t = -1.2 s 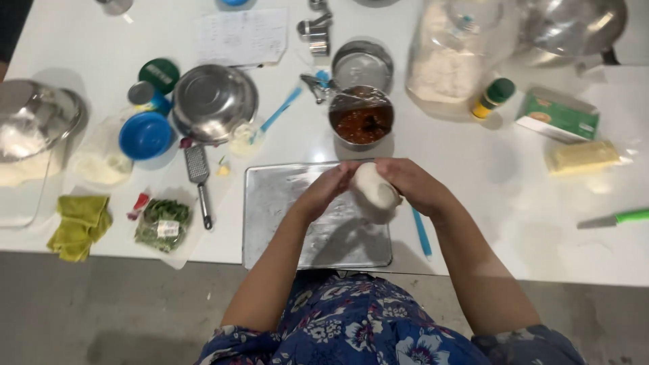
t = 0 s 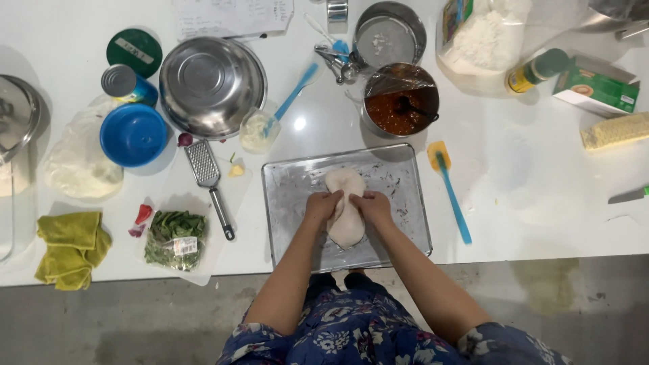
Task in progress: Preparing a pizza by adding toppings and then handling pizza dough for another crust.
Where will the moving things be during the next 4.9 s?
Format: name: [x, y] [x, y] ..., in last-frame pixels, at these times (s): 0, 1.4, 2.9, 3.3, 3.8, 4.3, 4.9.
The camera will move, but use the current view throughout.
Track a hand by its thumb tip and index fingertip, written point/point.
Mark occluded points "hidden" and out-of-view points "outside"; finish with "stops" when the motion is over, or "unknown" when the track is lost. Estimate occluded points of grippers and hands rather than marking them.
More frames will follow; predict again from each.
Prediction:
white pizza dough piece: [346, 207] [382, 209] [379, 231] [361, 211] [393, 251] [388, 227] [392, 225]
left hand: [344, 193]/[337, 204] [385, 185]/[373, 187] [406, 229]/[392, 220] [367, 206]/[364, 204] [350, 260]/[371, 196] [390, 201]/[387, 209] [366, 214]/[360, 198]
right hand: [352, 196]/[354, 198] [405, 183]/[414, 200] [403, 202]/[399, 194] [390, 219]/[376, 215] [384, 243]/[397, 244] [395, 215]/[403, 223] [406, 215]/[408, 215]

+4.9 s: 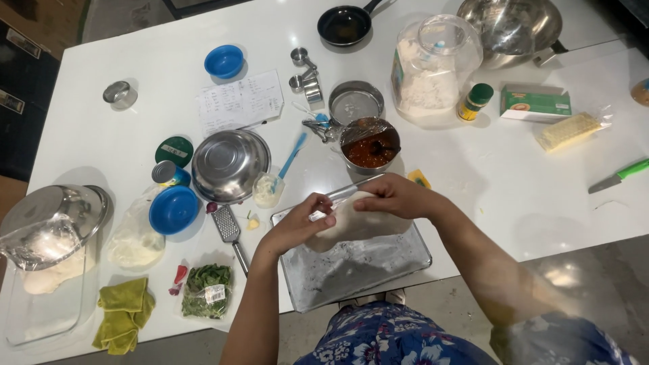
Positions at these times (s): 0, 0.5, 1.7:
white pizza dough piece: [355, 221] [350, 236] [340, 242]
left hand: [332, 215]/[329, 208] [350, 214]/[352, 216] [338, 216]/[339, 232]
right hand: [358, 207]/[365, 210] [363, 218]/[356, 212] [359, 192]/[344, 201]

